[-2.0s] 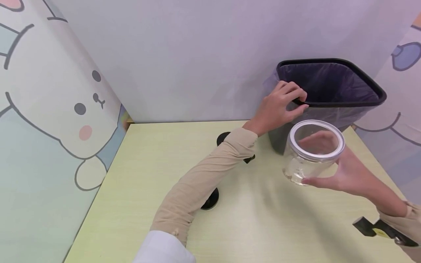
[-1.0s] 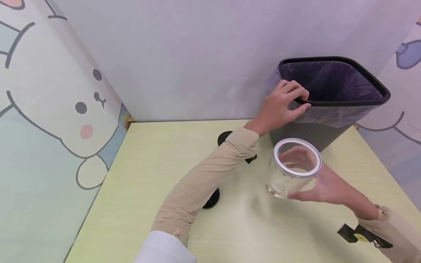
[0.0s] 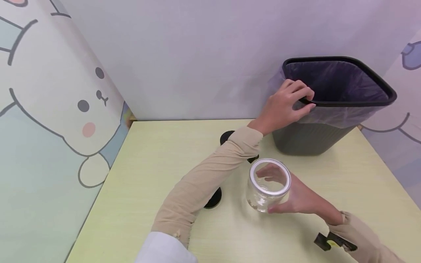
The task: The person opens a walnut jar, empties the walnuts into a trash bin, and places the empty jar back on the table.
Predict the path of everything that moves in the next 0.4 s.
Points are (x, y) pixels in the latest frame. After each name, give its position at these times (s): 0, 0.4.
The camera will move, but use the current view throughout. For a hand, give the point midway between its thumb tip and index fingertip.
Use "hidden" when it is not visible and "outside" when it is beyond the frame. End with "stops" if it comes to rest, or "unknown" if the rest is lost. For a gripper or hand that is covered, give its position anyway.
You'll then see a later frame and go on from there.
clear empty jar with silver rim: (267, 186) (258, 191)

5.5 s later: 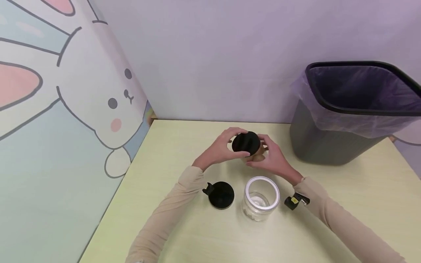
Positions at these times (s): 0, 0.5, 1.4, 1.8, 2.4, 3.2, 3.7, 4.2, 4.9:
clear plastic jar of walnuts: (251, 153) (256, 149) (262, 151) (263, 151) (265, 149) (266, 153) stops
left hand: (249, 143) (255, 144) (259, 144) (261, 142) (258, 140) (256, 151) stops
right hand: (251, 151) (254, 151) (260, 153) (261, 154) (263, 151) (264, 156) stops

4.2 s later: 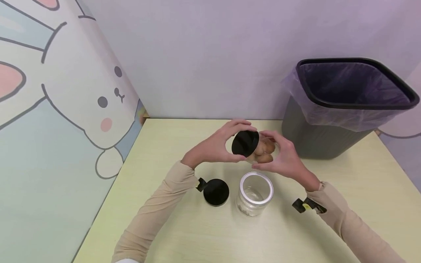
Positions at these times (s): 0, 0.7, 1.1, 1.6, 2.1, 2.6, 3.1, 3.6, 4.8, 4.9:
left hand: (251, 145) (252, 144) (251, 138) (246, 149) (249, 146) (252, 143) (245, 151) (250, 145) stops

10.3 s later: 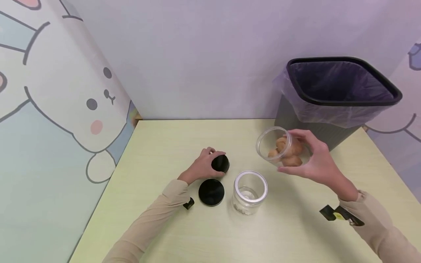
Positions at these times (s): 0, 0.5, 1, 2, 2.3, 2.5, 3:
clear plastic jar of walnuts: (282, 148) (292, 149) (306, 148) (348, 136) (362, 130) (371, 127) (392, 112)
left hand: (225, 165) (224, 169) (230, 153) (252, 119) (259, 113) (266, 110) (284, 104)
right hand: (287, 154) (299, 155) (314, 155) (359, 146) (372, 139) (380, 137) (401, 118)

